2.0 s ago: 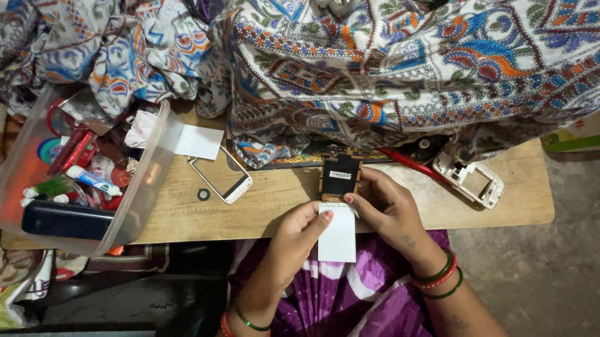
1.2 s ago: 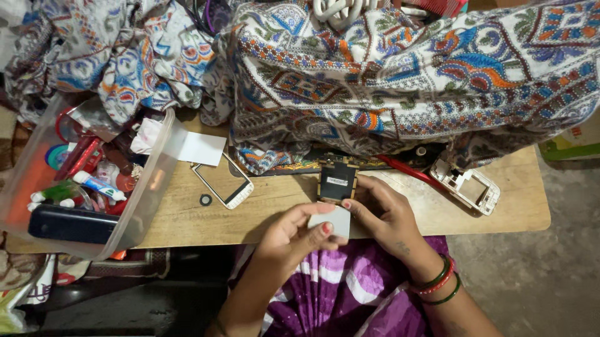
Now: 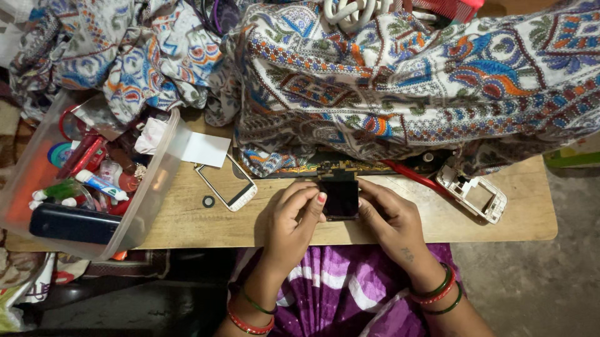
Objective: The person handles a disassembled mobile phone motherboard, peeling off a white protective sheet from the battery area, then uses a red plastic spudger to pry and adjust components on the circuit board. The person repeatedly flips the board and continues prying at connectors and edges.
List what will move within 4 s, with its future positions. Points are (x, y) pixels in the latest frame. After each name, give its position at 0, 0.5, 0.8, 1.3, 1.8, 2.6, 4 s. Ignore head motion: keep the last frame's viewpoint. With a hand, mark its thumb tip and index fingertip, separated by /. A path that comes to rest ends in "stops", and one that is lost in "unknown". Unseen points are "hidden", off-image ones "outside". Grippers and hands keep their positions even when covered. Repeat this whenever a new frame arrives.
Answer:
left hand: (322, 198)/(324, 194) (325, 197)/(323, 192) (326, 200)/(324, 193) (329, 204)/(326, 200) (330, 208)/(329, 203) (340, 218)/(336, 202) (327, 219)/(327, 198)
right hand: (359, 203)/(356, 181) (359, 202)/(357, 181) (360, 202)/(364, 167) (363, 199)/(358, 190) (362, 196)/(356, 196) (347, 212)/(363, 171) (330, 223)/(352, 175)

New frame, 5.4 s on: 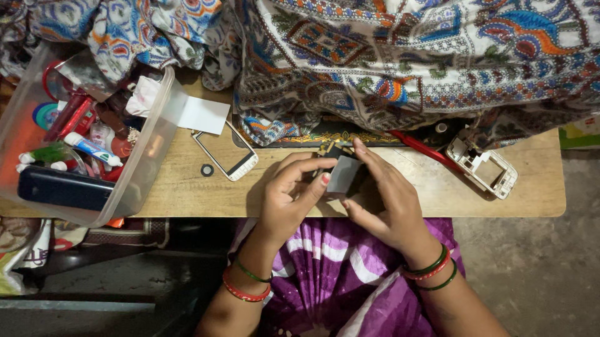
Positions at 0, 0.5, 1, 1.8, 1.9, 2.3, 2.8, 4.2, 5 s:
left hand: (326, 177)/(332, 162) (314, 167)/(316, 144) (315, 167)/(316, 144) (328, 174)/(321, 144) (333, 178)/(323, 145) (330, 178)/(325, 149) (336, 187)/(328, 152) (314, 164)/(311, 156) (318, 172)/(314, 163)
right hand: (347, 202)/(360, 149) (383, 189)/(380, 138) (387, 183)/(385, 134) (371, 183)/(378, 137) (361, 187)/(372, 140) (353, 195)/(367, 141) (338, 204)/(361, 144) (380, 177)/(383, 134) (395, 178)/(392, 128)

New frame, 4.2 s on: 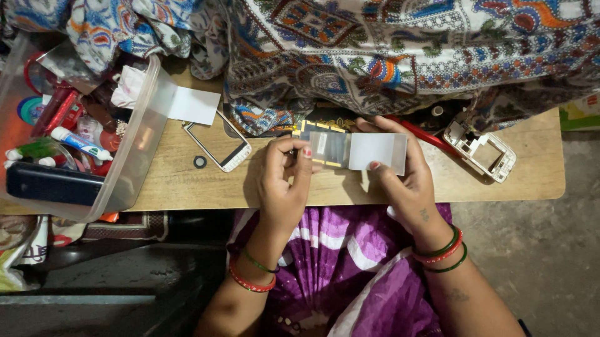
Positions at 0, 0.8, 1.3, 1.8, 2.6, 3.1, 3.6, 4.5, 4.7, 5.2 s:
phone circuit board with attached display: (337, 148) (340, 148) (339, 149) (338, 152) (337, 147) (340, 148) (342, 148) (307, 150) stops
left hand: (308, 154)/(305, 146) (312, 162)/(307, 153) (326, 163)/(313, 144) (340, 172)/(309, 132) (306, 163)/(293, 125) (314, 172)/(292, 119) (304, 166)/(297, 123) (297, 155)/(301, 120) (302, 160)/(312, 133) (301, 160)/(314, 151)
right hand: (375, 166)/(378, 121) (391, 167)/(388, 115) (382, 162)/(384, 117) (349, 181)/(367, 121) (393, 162)/(394, 114) (401, 157)/(400, 109) (404, 156)/(401, 112) (342, 188)/(331, 180) stops

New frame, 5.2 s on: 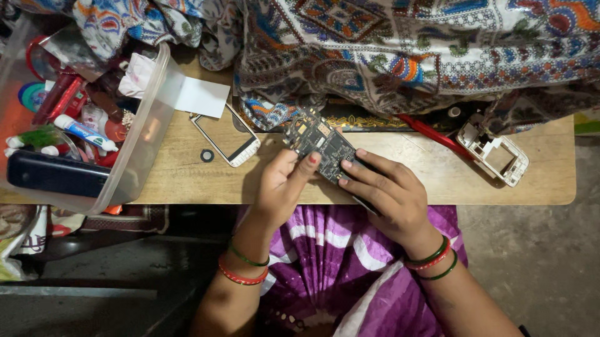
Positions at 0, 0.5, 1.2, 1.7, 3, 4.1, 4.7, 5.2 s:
phone circuit board with attached display: (323, 150) (325, 149) (348, 158) (358, 167) (342, 177) (342, 169) (343, 165) (342, 163)
red toothbrush: (435, 135) (435, 135) (435, 135) (429, 130) (406, 172) (404, 125) (383, 156) (382, 154)
left hand: (313, 158)/(325, 150) (307, 146)/(315, 141) (330, 158)/(335, 151) (346, 162)/(342, 144) (333, 160)/(339, 125) (335, 148)/(341, 112) (348, 155)/(334, 131) (360, 175)/(337, 142)
right hand: (353, 189)/(344, 178) (383, 200)/(380, 164) (362, 148)/(356, 135) (442, 141)/(448, 135) (431, 197)/(425, 165) (403, 140)/(410, 122) (396, 185)/(380, 149) (390, 190)/(379, 149)

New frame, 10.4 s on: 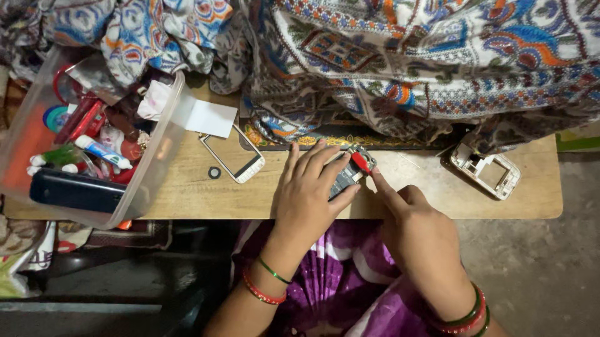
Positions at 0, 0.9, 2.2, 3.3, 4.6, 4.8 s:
red toothbrush: (379, 179) (381, 178) (383, 179) (381, 179) (394, 167) (383, 171)
left hand: (356, 187)/(344, 157) (359, 187)/(349, 158) (361, 186)/(352, 149) stops
right hand: (387, 210)/(372, 169) (391, 209)/(376, 171) (395, 220)/(378, 165) (395, 215)/(377, 165) (398, 204)/(395, 165) (390, 204)/(380, 161)

